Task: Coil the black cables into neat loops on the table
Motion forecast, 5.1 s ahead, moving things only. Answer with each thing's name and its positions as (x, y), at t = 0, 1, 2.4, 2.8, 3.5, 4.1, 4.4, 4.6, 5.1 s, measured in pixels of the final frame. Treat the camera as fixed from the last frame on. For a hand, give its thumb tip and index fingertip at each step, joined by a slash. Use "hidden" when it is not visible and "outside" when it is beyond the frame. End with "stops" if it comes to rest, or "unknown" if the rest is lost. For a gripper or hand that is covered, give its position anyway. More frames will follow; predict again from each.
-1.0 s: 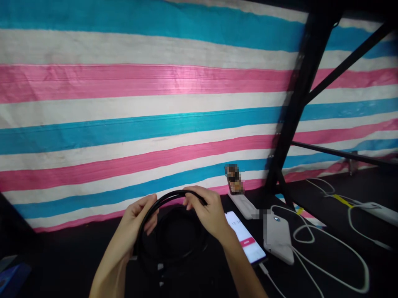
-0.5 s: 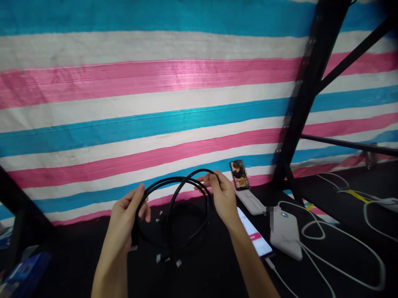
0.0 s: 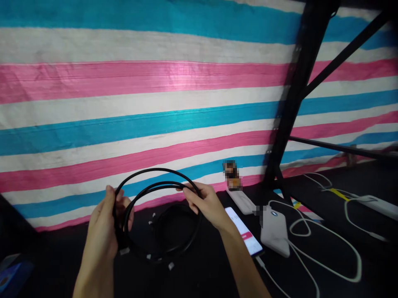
black cable: (158, 210) (167, 211) (158, 215) (163, 209) (152, 196) (172, 182) (180, 177) (182, 181) (178, 181)
left hand: (115, 184)/(124, 203) (111, 215)/(110, 233) (163, 201)/(150, 197) (156, 197)/(139, 179) (133, 188)/(125, 207) (157, 191)/(154, 219) (170, 191)/(171, 198) (180, 196)/(183, 211) (162, 199)/(166, 201)
right hand: (183, 187)/(178, 191) (192, 182)/(188, 186) (166, 200)/(161, 193) (168, 225)/(161, 189) (176, 187)/(176, 198) (193, 185)/(202, 204) (201, 183)/(208, 202) (202, 183)/(208, 203) (198, 174)/(199, 174)

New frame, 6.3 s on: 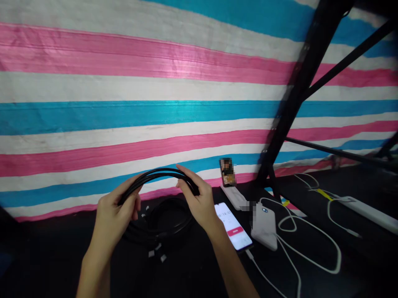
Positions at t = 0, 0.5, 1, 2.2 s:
black cable: (159, 203) (154, 199) (168, 181) (170, 212)
left hand: (138, 188)/(142, 176) (130, 180)/(126, 180) (149, 177)/(147, 180) (162, 192)/(161, 188)
right hand: (180, 181)/(176, 166) (177, 179)/(171, 187) (196, 167)/(197, 188) (188, 207)/(185, 201)

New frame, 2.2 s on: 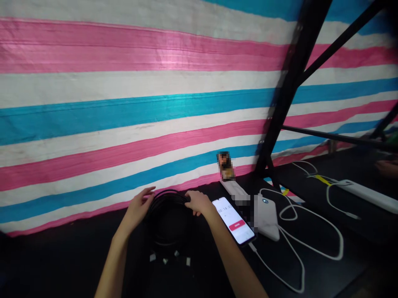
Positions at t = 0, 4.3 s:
black cable: (169, 214) (108, 240)
stack of coiled black cables: (169, 225) (98, 268)
left hand: (158, 194)/(158, 190) (149, 229)/(145, 226)
right hand: (188, 206)/(185, 200) (187, 240)/(182, 214)

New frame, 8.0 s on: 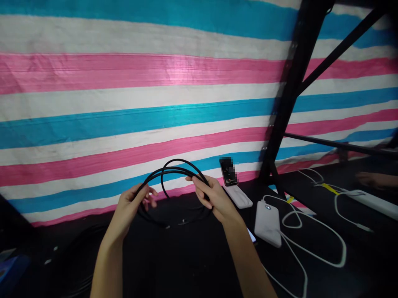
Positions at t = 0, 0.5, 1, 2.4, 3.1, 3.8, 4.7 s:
black cable: (173, 194) (162, 201) (157, 178) (172, 197) (146, 181) (177, 178) (153, 175)
left hand: (149, 186)/(151, 195) (130, 183)/(136, 193) (57, 185)/(72, 195) (156, 188)/(154, 189) (133, 180)/(120, 203) (172, 183)/(175, 194) (145, 179)/(136, 197)
right hand: (192, 176)/(194, 190) (187, 177)/(179, 181) (214, 160)/(205, 161) (181, 191)/(175, 179) (177, 180)/(180, 203) (192, 179)/(205, 200) (171, 181)/(173, 194)

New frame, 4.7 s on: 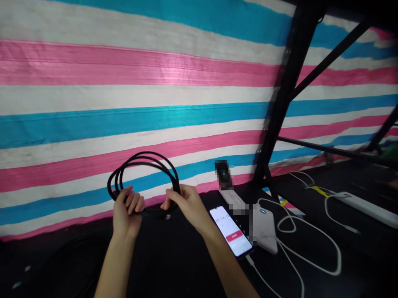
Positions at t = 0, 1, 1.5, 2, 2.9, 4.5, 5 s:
black cable: (144, 182) (165, 220) (159, 217) (133, 195) (161, 179) (129, 197) (112, 222)
left hand: (136, 187)/(124, 207) (158, 225)/(151, 242) (157, 219)/(155, 230) (126, 191)/(108, 217) (144, 187)/(141, 191) (139, 195)/(130, 199) unknown
right hand: (164, 190)/(166, 205) (157, 230)/(159, 217) (151, 226)/(153, 214) (164, 185)/(160, 201) (178, 182)/(178, 199) (156, 216)/(163, 182) (145, 250)/(144, 209)

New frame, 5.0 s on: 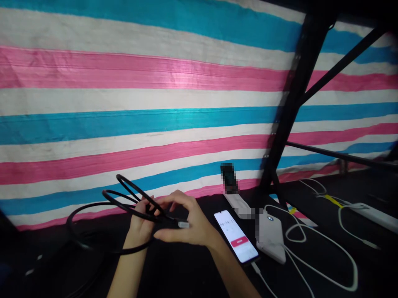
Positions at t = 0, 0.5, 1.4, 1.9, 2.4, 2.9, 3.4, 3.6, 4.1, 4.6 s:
black cable: (124, 214) (126, 229) (168, 196) (174, 192) (183, 194) (186, 195) (174, 211) (184, 191) (192, 188) (148, 207)
right hand: (154, 243)/(154, 204) (144, 252)/(150, 241) (197, 174)/(194, 182) (205, 178)/(198, 179) (195, 179)/(193, 177) (180, 210)/(185, 192) (163, 237)/(161, 218) (202, 195)/(194, 185) (192, 203)/(189, 187) (177, 191)/(163, 198)

